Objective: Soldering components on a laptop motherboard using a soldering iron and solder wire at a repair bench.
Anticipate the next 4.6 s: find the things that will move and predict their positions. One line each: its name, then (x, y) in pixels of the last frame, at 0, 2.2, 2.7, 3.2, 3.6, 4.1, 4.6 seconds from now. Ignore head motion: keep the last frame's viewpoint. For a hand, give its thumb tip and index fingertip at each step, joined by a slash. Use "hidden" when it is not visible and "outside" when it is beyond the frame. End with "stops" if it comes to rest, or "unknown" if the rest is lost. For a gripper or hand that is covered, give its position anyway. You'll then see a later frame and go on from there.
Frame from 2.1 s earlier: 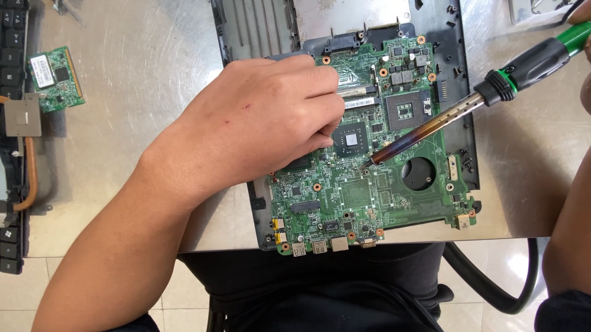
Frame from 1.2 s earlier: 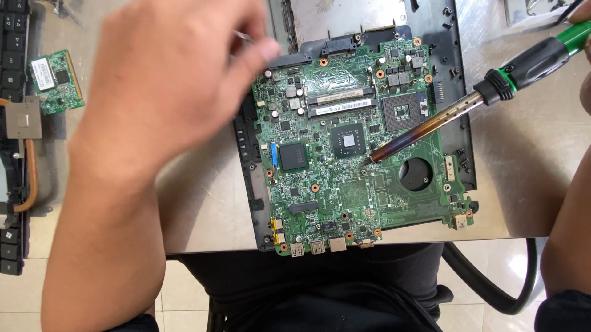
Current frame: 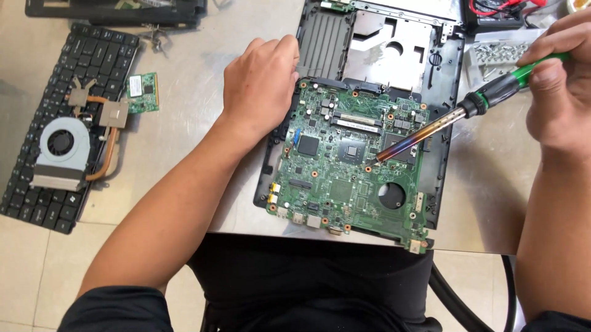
green-handled soldering iron: (475, 104) (449, 100) (448, 100) stops
black laptop bottom chassis: (364, 115) (350, 118) stops
left hand: (289, 74)/(288, 67) (330, 172)/(307, 106) stops
right hand: (548, 70)/(526, 53) (495, 52)/(483, 52) (494, 54)/(479, 51) (495, 56)/(480, 51) (490, 60)/(480, 57) (493, 57)/(477, 51) (488, 57)/(474, 53)

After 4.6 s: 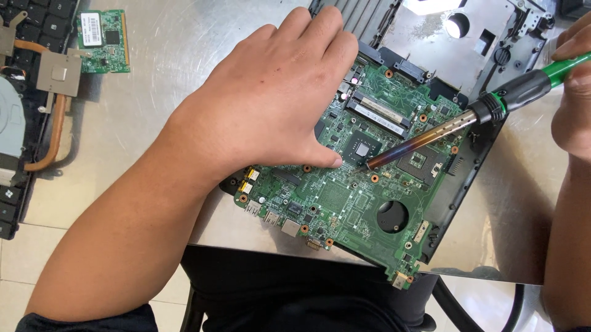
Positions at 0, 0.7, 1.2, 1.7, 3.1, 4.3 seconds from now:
right hand: (572, 71)/(552, 59) (575, 70)/(552, 59) (572, 69)/(555, 56) (581, 69)/(551, 53) (568, 61)/(539, 46) (579, 57)/(550, 46)

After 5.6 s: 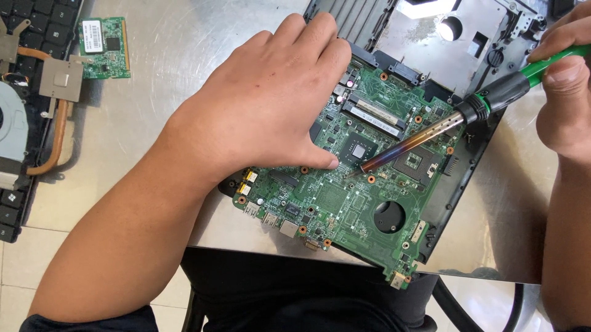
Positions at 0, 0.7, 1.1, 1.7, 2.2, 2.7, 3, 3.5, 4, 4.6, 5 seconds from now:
green-handled soldering iron: (473, 110) (475, 108) (476, 110) (471, 108) (471, 108) (471, 108) (471, 108) (476, 106) (470, 108) (549, 82) outside
black laptop bottom chassis: (378, 109) (378, 109) (378, 109) (378, 109) (378, 109) (378, 109) (378, 109) (378, 109) (378, 109) (390, 109) (392, 115)
thin solder wire: hidden hidden hidden hidden hidden hidden hidden hidden hidden (321, 32) outside
left hand: (329, 168)/(325, 73) (329, 169)/(324, 73) (329, 169)/(324, 73) (329, 168)/(325, 73) (328, 169)/(322, 76) (335, 133)/(324, 70) (332, 131)/(322, 71) (331, 130)/(322, 70) (332, 129)/(322, 70) (321, 80)/(296, 36) (326, 34)/(291, 12)
right hand: (564, 65)/(535, 50) (566, 62)/(539, 50) (568, 67)/(538, 50) (567, 64)/(535, 48) (567, 64)/(535, 49) (565, 64)/(535, 48) (562, 63)/(537, 45) (565, 64)/(540, 46) (567, 64)/(536, 48) outside outside

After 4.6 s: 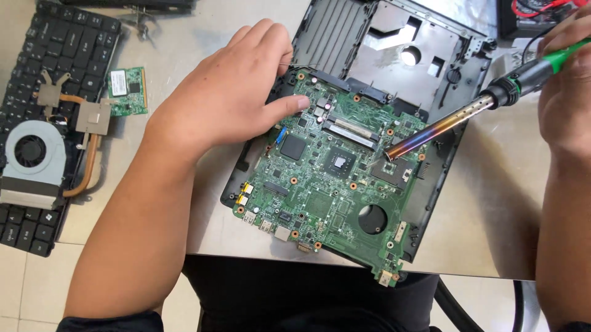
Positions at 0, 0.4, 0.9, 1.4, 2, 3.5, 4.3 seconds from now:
green-handled soldering iron: (501, 93) (575, 84) outside outside outside hidden (435, 182)
green laptop motherboard: (334, 171) (338, 175) (338, 176) (336, 173) (337, 177) (327, 180) (327, 180)
black laptop bottom chassis: (358, 124) (363, 129) (365, 133) (364, 134) (355, 137) (349, 136) (349, 136)
thin solder wire: (296, 67) (287, 44) hidden hidden hidden hidden hidden
left hand: (301, 104)/(276, 72) (302, 68)/(272, 55) (311, 61)/(284, 58) (327, 100)/(324, 84) (295, 92)/(262, 93) (260, 168)/(265, 166) (261, 167)/(265, 168)
right hand: (583, 52)/(549, 49) outside outside outside outside unknown

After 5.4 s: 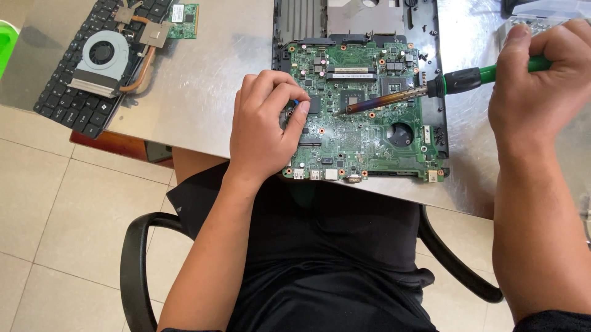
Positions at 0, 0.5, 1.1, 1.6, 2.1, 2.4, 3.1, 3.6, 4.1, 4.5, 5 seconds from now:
green-handled soldering iron: (440, 87) (441, 86) (442, 86) (439, 88) (442, 86) (442, 87) (443, 86) (440, 87) (444, 84) (441, 85) (451, 81)
right hand: (523, 22)/(531, 71) (527, 22)/(531, 72) (529, 22)/(533, 72) (525, 23)/(528, 75) (528, 21)/(531, 71) (529, 21)/(532, 71) (530, 21)/(532, 72) (526, 21)/(532, 72) (532, 19)/(536, 70) (527, 18)/(532, 70) (543, 17)/(543, 69)

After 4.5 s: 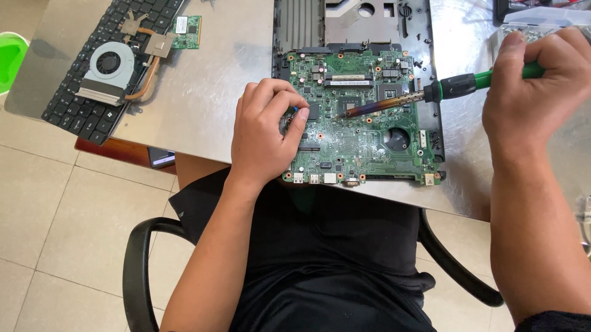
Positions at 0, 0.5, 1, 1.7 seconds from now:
green-handled soldering iron: (436, 91) (445, 88) (517, 61) outside
left hand: (303, 108)/(305, 111) (303, 109)/(305, 111) (305, 105)/(306, 103) (296, 120)/(296, 117)
right hand: (516, 27)/(522, 77) (530, 26)/(533, 75) outside outside

